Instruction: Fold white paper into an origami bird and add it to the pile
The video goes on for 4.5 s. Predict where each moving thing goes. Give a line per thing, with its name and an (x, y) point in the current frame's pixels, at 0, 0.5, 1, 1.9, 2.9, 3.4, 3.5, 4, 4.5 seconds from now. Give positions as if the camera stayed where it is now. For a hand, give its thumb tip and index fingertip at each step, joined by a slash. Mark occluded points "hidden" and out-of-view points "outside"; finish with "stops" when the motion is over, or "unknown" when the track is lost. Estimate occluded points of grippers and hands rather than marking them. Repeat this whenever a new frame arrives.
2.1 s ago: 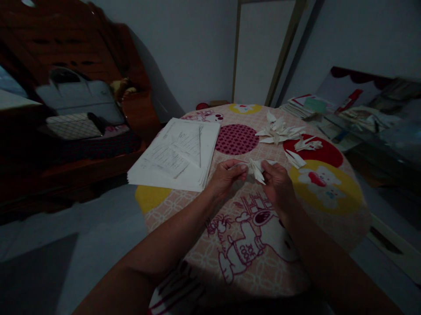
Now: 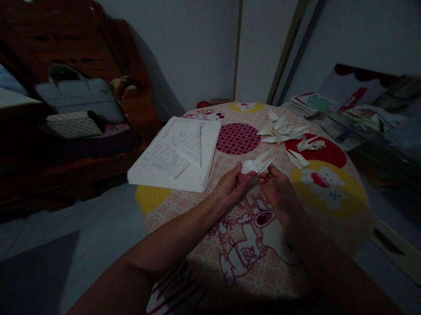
white paper origami bird: (257, 165) (256, 166) (257, 161) (261, 185) (254, 183) (264, 181) (264, 181) (264, 184) (251, 199)
left hand: (240, 164)/(247, 164) (242, 165)/(247, 166) (243, 164)/(245, 163) (262, 177)/(253, 193) (247, 175)/(246, 189) (245, 175)/(248, 188) (248, 176)/(249, 189) (248, 178)/(248, 192) (235, 186)/(234, 186)
right hand: (266, 163)/(268, 165) (268, 160)/(269, 165) (266, 160)/(265, 165) (265, 179)/(266, 197) (261, 175)/(262, 187) unknown

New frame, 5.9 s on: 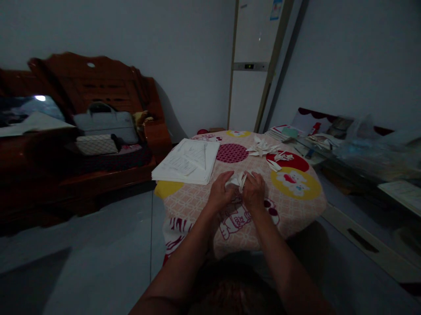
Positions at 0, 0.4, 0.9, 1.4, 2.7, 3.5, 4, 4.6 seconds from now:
white paper origami bird: (237, 180) (237, 182) (239, 182) (239, 180) (236, 181) (240, 180) (239, 181) (246, 178)
left hand: (233, 188)/(235, 174) (232, 185)/(233, 182) (235, 184)/(236, 185) (232, 184)/(236, 179) (231, 187)/(235, 183) (234, 186)/(237, 187) (235, 185)/(240, 178) (236, 174)/(237, 182)
right hand: (246, 183)/(241, 176) (242, 183)/(238, 178) (243, 183)/(240, 181) (245, 184)/(242, 181) (241, 185)/(238, 185) (244, 184)/(240, 189) (246, 181)/(241, 180) (254, 182)/(246, 176)

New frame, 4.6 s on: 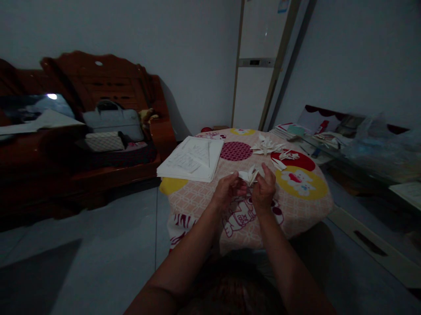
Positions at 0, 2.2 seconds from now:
left hand: (239, 172)/(241, 180) (241, 181)/(242, 181)
right hand: (258, 181)/(250, 174) (249, 178)/(253, 182)

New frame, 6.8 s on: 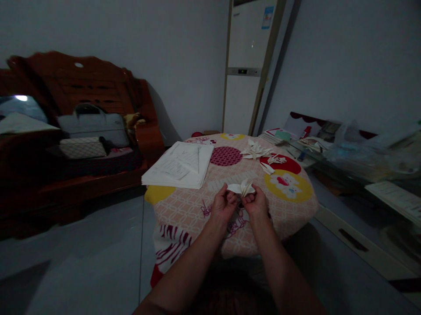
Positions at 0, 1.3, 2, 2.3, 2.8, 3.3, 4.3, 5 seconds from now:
left hand: (226, 185)/(224, 193) (229, 180)/(228, 191) (226, 181)/(227, 192) (218, 179)/(225, 189) (232, 191)/(236, 189) (235, 191)/(236, 189) (237, 190)/(237, 191) (240, 190)/(237, 193)
right hand: (251, 184)/(256, 195) (254, 178)/(254, 192) (247, 184)/(244, 189) (247, 185)/(245, 186) (240, 190)/(239, 192) (237, 192)/(236, 196) (240, 192)/(235, 194) (241, 194)/(237, 196)

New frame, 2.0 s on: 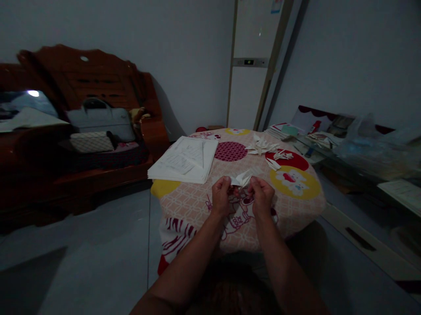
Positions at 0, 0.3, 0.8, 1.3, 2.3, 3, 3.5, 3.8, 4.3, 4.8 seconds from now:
white paper origami bird: (241, 180) (241, 181) (242, 186) (244, 185) (246, 188) (252, 185) (244, 186) (238, 186) (242, 188) (242, 192)
left hand: (231, 176)/(232, 187) (223, 174)/(230, 184) (237, 186)/(241, 185) (240, 186)/(241, 184) (242, 185)/(242, 186) (245, 186)/(242, 188) (248, 187)/(243, 191) (232, 177)/(234, 173) (238, 193)/(235, 192) (238, 197)/(234, 200)
right hand: (252, 179)/(250, 184) (252, 180)/(250, 182) (245, 186)/(244, 188) (242, 188)/(241, 191) (245, 187)/(240, 189) (246, 189)/(242, 191) (247, 189)/(243, 193) (248, 187)/(245, 188) (251, 185)/(249, 188) (252, 185)/(249, 185)

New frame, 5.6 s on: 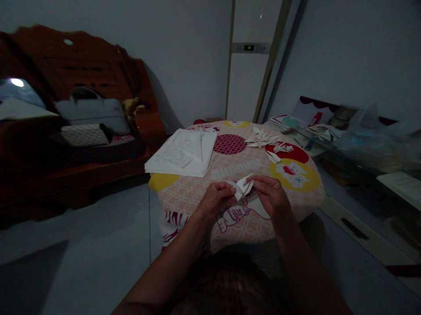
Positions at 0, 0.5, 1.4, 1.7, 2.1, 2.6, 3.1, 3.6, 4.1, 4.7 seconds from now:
white paper origami bird: (242, 187) (243, 188) (245, 189) (242, 184) (242, 183) (241, 173) (242, 171) (247, 164) (258, 153) (270, 143)
left hand: (238, 192)/(235, 195) (237, 192)/(234, 195) (241, 193)/(237, 197) (239, 190)/(236, 190) (240, 192)/(236, 189) (241, 179)/(236, 177) (243, 176)/(238, 174) (245, 167)/(243, 166) (246, 165)/(244, 163) (246, 167)/(245, 166)
right hand: (253, 184)/(249, 180) (256, 180)/(249, 181) (253, 182)/(251, 183) (253, 181)/(251, 173) (253, 181)/(250, 173) (247, 182)/(246, 177) (245, 177)/(248, 173) (254, 170)/(252, 169) (262, 160)/(260, 163) (273, 149)/(273, 150)

